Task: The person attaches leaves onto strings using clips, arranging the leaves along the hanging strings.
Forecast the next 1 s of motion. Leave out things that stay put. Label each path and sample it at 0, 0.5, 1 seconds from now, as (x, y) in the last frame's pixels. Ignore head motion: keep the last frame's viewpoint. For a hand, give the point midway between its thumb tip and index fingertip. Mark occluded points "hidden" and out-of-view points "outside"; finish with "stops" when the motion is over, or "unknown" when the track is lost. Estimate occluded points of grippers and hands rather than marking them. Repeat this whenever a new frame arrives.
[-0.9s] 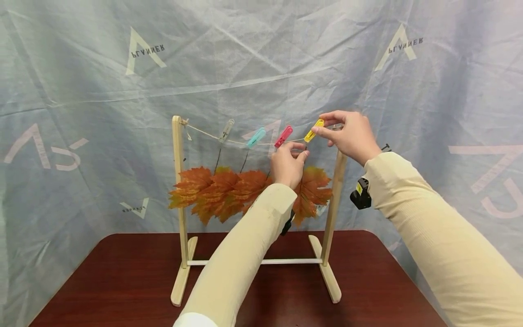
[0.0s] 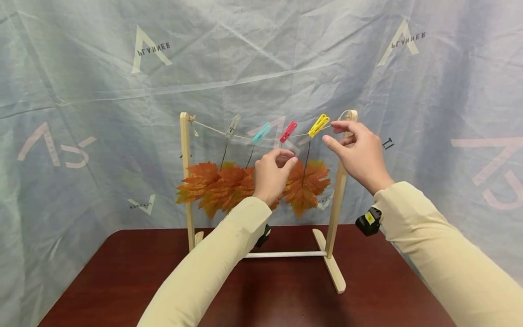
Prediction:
left hand: (306, 157) (285, 174) (274, 193)
right hand: (335, 131) (329, 154) (323, 179)

